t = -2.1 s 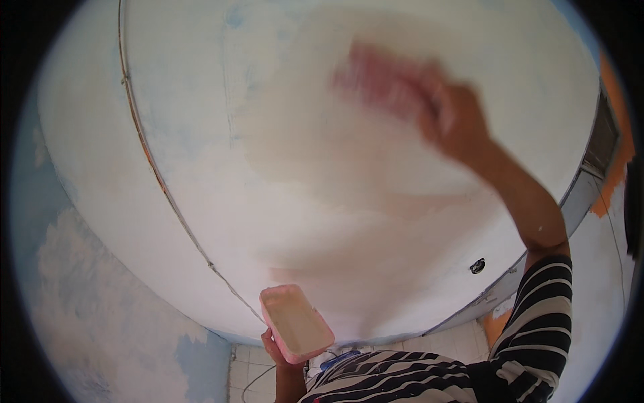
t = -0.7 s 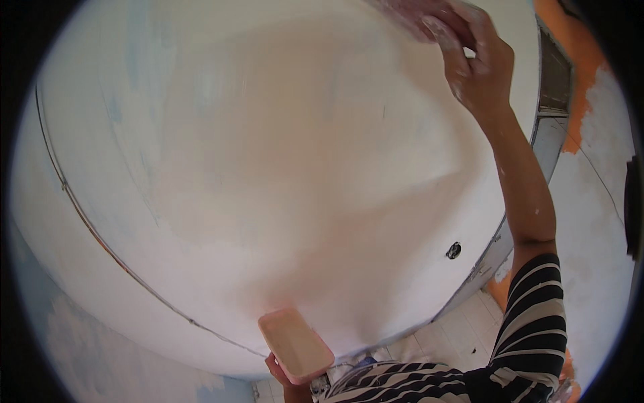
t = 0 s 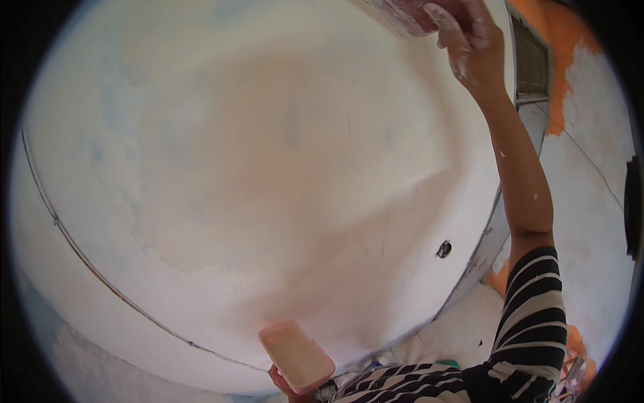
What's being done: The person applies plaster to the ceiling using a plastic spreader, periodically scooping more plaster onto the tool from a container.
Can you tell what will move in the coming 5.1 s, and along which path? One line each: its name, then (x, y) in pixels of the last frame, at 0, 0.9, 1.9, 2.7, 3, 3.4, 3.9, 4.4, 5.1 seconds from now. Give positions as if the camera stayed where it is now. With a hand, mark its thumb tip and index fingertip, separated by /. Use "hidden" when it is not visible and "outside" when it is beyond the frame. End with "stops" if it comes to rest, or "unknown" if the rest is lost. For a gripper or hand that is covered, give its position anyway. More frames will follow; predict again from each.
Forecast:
red plastic spreader: (404, 14) (382, 268) (358, 298) (338, 88) (361, 126) (381, 67) (356, 43) (395, 7) (376, 169)
left hand: (271, 359)/(289, 341) (270, 374)/(283, 344) (273, 364)/(285, 346) (268, 361)/(287, 340) (268, 364)/(285, 342) (266, 367)/(279, 346) (262, 366)/(279, 347) (264, 366)/(278, 353) (271, 362)/(283, 347)
right hand: (432, 10)/outside (401, 270)/(398, 266) (385, 294)/(380, 290) (372, 79)/(360, 64) (403, 125)/(393, 107) (423, 88)/(411, 65) (383, 80)/(377, 62) (424, 15)/(423, 7) (399, 181)/(390, 169)

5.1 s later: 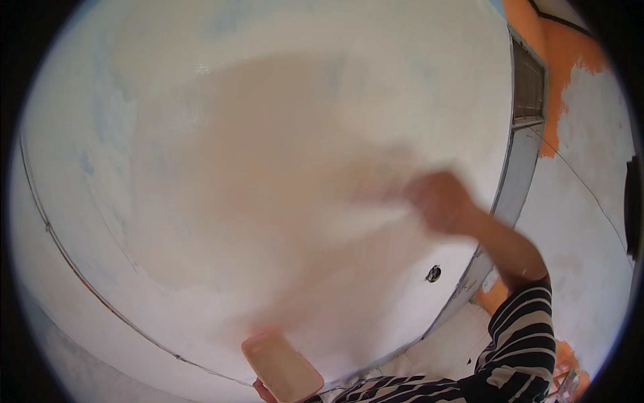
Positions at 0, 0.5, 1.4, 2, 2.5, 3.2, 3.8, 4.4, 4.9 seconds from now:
pink plastic container: (281, 368) (288, 361) (278, 369) (280, 374) (278, 386) (264, 385) (267, 386) stops
red plastic spreader: (380, 189) (445, 7) (390, 227) (370, 278) (381, 262) (305, 289) (264, 81) (153, 99) (270, 357)
left hand: (259, 376)/(272, 362) (266, 370)/(279, 353) (255, 384)/(263, 350) (256, 387)/(265, 353) (251, 399)/(260, 368) (241, 396)/(250, 371) (245, 399)/(252, 376) (244, 399)/(254, 375) (245, 402)/(255, 381)
right hand: (403, 204)/(394, 190) (478, 12)/outside (423, 233)/(410, 227) (406, 272)/(398, 274) (402, 259)/(396, 258) (341, 286)/(336, 280) (315, 102)/(291, 77) (193, 82)/(192, 60) (292, 337)/(286, 336)

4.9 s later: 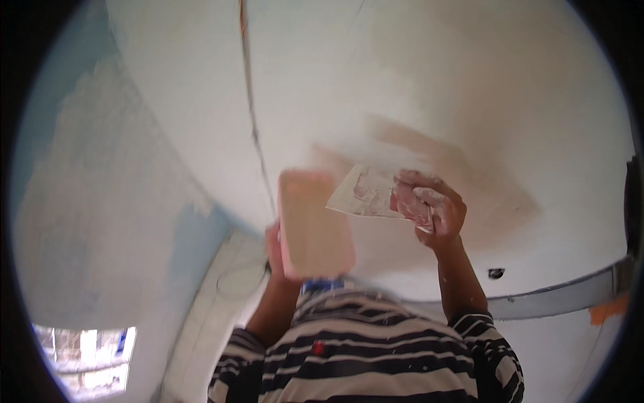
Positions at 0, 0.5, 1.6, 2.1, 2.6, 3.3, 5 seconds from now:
pink plastic container: (314, 226) (313, 224) (298, 223) (298, 220) (309, 207) (336, 195) (320, 199)
red plastic spreader: (377, 195) (356, 223) (323, 203) (315, 217) (378, 155) hidden hidden
left hand: (276, 222)/(306, 207) (274, 228)/(300, 208) (280, 246)/(289, 206) (278, 246)/(287, 201) (277, 226)/(296, 192) (319, 192)/(341, 177) (293, 207)/(310, 191)
right hand: (417, 194)/(418, 188) (388, 218)/(388, 200) (338, 203)/(338, 190) (333, 210)/(328, 197) (398, 144)/(395, 118) unknown

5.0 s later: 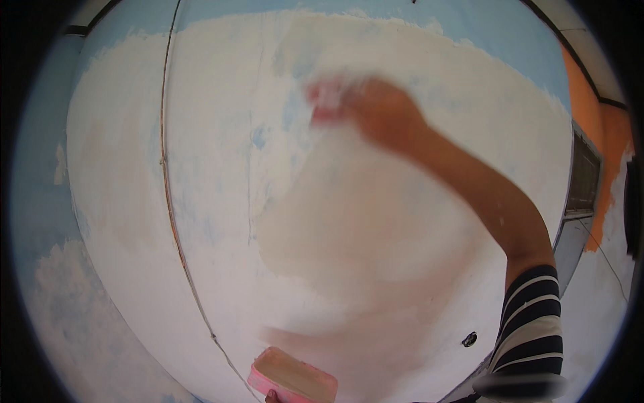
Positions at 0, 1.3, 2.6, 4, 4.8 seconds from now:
pink plastic container: (293, 378) (295, 377) (254, 380) (250, 387) (259, 388)
red plastic spreader: (334, 101) (291, 116) (276, 374) (274, 376) (404, 232)
left hand: (269, 389)/(282, 373) (271, 387)/(282, 372) (246, 402)/(238, 380) (246, 402)/(233, 381) (240, 401)/(244, 379)
right hand: (340, 111)/(320, 105) (306, 133)/(289, 114) (307, 375)/(286, 370) (285, 363)/(269, 353) (430, 241)/(431, 210)

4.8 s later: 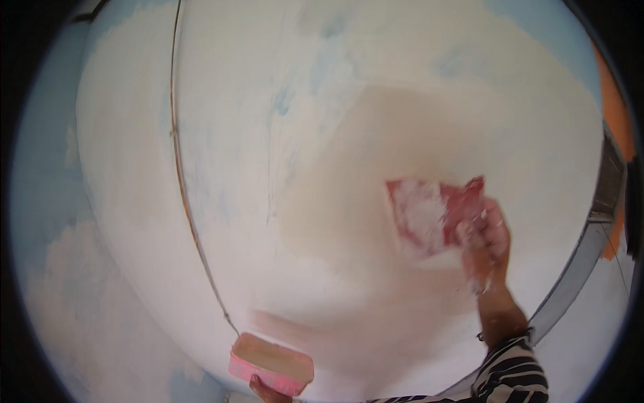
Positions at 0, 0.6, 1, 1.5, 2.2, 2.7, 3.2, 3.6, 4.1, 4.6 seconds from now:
pink plastic container: (272, 364) (284, 356) (274, 360) (275, 367) stops
red plastic spreader: (435, 215) (344, 68) (340, 56) (309, 134) (327, 26) (351, 11) outside (323, 34) (364, 30) (358, 72)
left hand: (251, 376)/(258, 354) (265, 366)/(269, 348) (254, 371)/(260, 353) (256, 378)/(260, 360) stops
right hand: (460, 227)/(463, 195) (356, 103)/(333, 79) (348, 86)/(339, 68) (319, 162)/(309, 146) (360, 46)/(338, 32) (366, 27)/(364, 14) (386, 23)/(369, 4) (355, 56)/(330, 40) (388, 55)/(367, 33) (379, 96)/(351, 74)

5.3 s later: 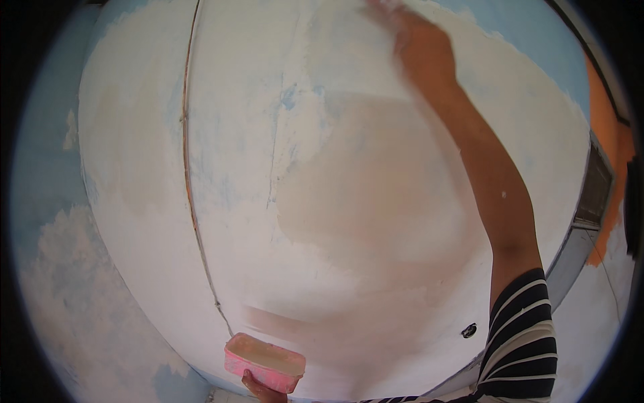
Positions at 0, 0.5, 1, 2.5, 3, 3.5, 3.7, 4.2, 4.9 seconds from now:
pink plastic container: (265, 363) (265, 363) (262, 359) (249, 373) (254, 374) (257, 399) (256, 396) (261, 386) (264, 382)
red plastic spreader: (380, 12) (374, 12) (367, 12) (269, 354) (271, 355) (277, 382) (275, 370) (297, 257) (258, 131)
left hand: (244, 372)/(254, 353) (243, 372)/(252, 353) (244, 366)/(251, 349) (225, 386)/(216, 349) (233, 392)/(226, 356) outside/(231, 384) outside/(232, 385) outside/(237, 373) (240, 400)/(243, 374)
right hand: (398, 23)/outside (400, 20)/outside (403, 44)/(367, 13) (286, 351)/(277, 334) (286, 349)/(276, 335) (295, 373)/(281, 356) (296, 352)/(283, 335) (322, 277)/(322, 217) (253, 172)/(239, 132)

